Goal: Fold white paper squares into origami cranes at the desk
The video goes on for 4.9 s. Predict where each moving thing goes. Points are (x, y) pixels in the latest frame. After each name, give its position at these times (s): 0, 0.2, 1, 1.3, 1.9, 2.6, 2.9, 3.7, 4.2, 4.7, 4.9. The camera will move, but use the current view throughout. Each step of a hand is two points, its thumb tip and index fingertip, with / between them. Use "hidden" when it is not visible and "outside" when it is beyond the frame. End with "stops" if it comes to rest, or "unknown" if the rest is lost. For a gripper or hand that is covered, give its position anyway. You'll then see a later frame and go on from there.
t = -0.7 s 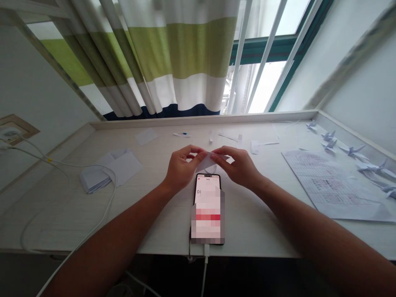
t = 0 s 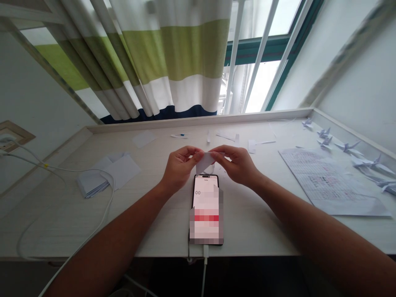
left hand: (207, 153)/(204, 154) (207, 152)/(204, 153) (215, 167)/(211, 173) (213, 160)/(208, 171) (209, 158)/(211, 153) (208, 159)/(209, 155) (208, 159)/(208, 156) (205, 157)/(206, 154) (202, 153)/(203, 154) (205, 157)/(205, 159) (206, 157)/(205, 160)
right hand: (210, 154)/(207, 157) (211, 152)/(209, 158) (210, 154)/(208, 151) (210, 155)/(208, 153) (211, 154)/(208, 153) (210, 155)/(207, 156) (210, 157)/(208, 159) (208, 158)/(207, 158) (209, 154)/(209, 156) (212, 153)/(210, 163) (213, 151)/(212, 167)

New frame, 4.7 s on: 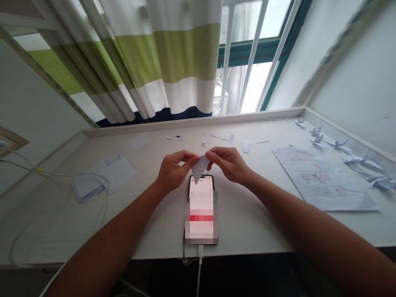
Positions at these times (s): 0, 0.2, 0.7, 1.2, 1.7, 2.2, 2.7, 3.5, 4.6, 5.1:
folded white paper sheet: (199, 167) (199, 168) (201, 166) (202, 162) (200, 164) (205, 164) (207, 169) (207, 162) (211, 166) (213, 164)
left hand: (199, 158)/(199, 160) (200, 157)/(199, 161) (199, 156)/(200, 160) (201, 159)/(198, 156) (196, 158)/(197, 158) (199, 161)/(199, 158) (203, 160)/(204, 163) (204, 158)/(202, 165) (208, 163)/(207, 167) (209, 164)/(208, 172)
right hand: (205, 154)/(204, 164) (206, 152)/(206, 168) (209, 149)/(207, 154) (211, 145)/(209, 152) (209, 150)/(206, 149) (204, 155)/(204, 159) (204, 155)/(205, 161) (228, 128)/(222, 133) (205, 151)/(207, 162) (207, 149)/(207, 156)

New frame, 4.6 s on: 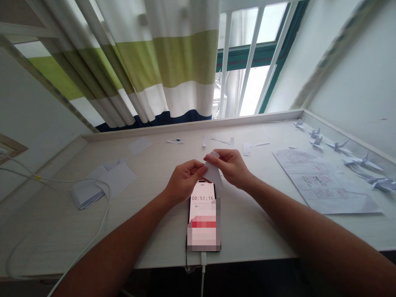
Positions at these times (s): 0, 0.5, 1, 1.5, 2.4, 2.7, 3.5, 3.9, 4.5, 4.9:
folded white paper sheet: (212, 171) (214, 168) (212, 164) (203, 158) (203, 159) (204, 161) (204, 177) (203, 184) (201, 190) (201, 179)
left hand: (208, 167)/(208, 171) (210, 169)/(209, 176) (217, 176)/(215, 174) (213, 172)/(212, 172) (209, 170)/(208, 175) (204, 163)/(205, 163) (206, 171)/(203, 172) (202, 173)/(203, 176) (203, 179)/(203, 181) (200, 168)/(199, 169)
right hand: (205, 156)/(208, 166) (208, 153)/(208, 160) (204, 155)/(206, 162) (211, 147)/(211, 158) (208, 151)/(207, 160) (207, 153)/(204, 158) (201, 165)/(201, 165) (200, 169)/(202, 171) (202, 177)/(205, 178) (201, 168)/(204, 167)

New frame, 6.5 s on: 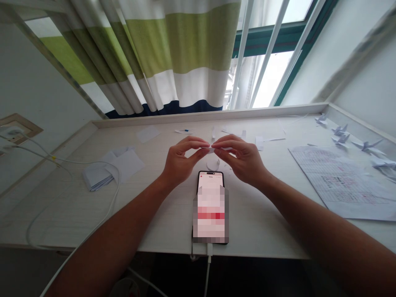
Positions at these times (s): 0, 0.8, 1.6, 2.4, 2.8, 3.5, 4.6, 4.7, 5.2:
folded white paper sheet: (210, 149) (209, 158) (210, 157) (218, 145) (217, 150) (214, 145) (208, 149) stops
left hand: (211, 151)/(212, 145) (211, 150)/(209, 148) (208, 145)/(207, 150) (220, 158)/(215, 164) (218, 155)/(217, 153) (211, 152)/(207, 146) (204, 145)/(206, 139) stops
right hand: (215, 151)/(209, 149) (214, 151)/(212, 151) (220, 143)/(220, 159) (240, 129)/(227, 147) (235, 131)/(223, 149) (222, 144)/(224, 134) (219, 144)/(216, 142) stops

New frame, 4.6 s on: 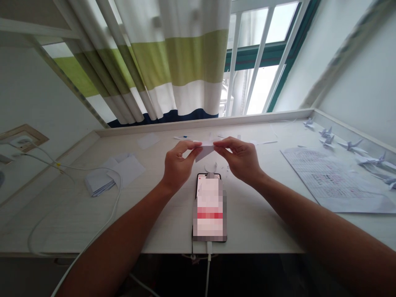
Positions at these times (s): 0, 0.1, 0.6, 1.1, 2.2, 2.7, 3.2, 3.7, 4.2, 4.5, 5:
folded white paper sheet: (205, 151) (205, 151) (205, 153) (205, 152) (206, 161) (207, 157) (211, 159) (209, 159) (208, 169) (207, 175) (210, 186)
left hand: (201, 148)/(203, 143) (201, 148)/(203, 144) (203, 150)/(204, 145) (201, 150)/(204, 148) (209, 153)/(207, 151) (209, 153)/(207, 152) (208, 153)/(207, 144) (208, 153)/(203, 146) (209, 160)/(206, 158) (210, 166)/(206, 164) (211, 176)/(211, 178)
right hand: (214, 147)/(212, 145) (214, 147)/(212, 145) (214, 147)/(212, 146) (214, 146)/(212, 147) (212, 152)/(210, 154) (212, 151)/(213, 154) (212, 152)/(213, 155) (211, 154)/(204, 152) (208, 161)/(209, 160) (209, 167)/(210, 169) (208, 173)/(213, 177)

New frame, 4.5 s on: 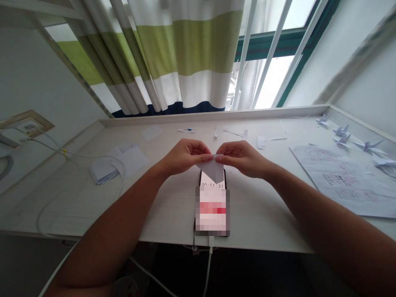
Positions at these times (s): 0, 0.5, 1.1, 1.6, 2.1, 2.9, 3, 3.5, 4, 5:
folded white paper sheet: (213, 169) (216, 180) (215, 187) (215, 183) (214, 177) (215, 174) (215, 176) (215, 180) (212, 172) (214, 142)
left hand: (217, 159)/(211, 158) (217, 170)/(216, 172) (217, 175)/(214, 179) (217, 168)/(212, 170) (216, 165)/(210, 168) (215, 169)/(211, 170) (216, 171)/(211, 171) (217, 174)/(211, 176) (213, 167)/(212, 167) (201, 130)/(202, 129)
right hand: (215, 161)/(215, 163) (214, 167)/(218, 171) (214, 173)/(218, 177) (215, 162)/(219, 171) (215, 166)/(218, 173) (215, 164)/(219, 170) (214, 167)/(218, 173) (211, 170)/(218, 176) (212, 163)/(216, 168) (219, 148)/(216, 150)

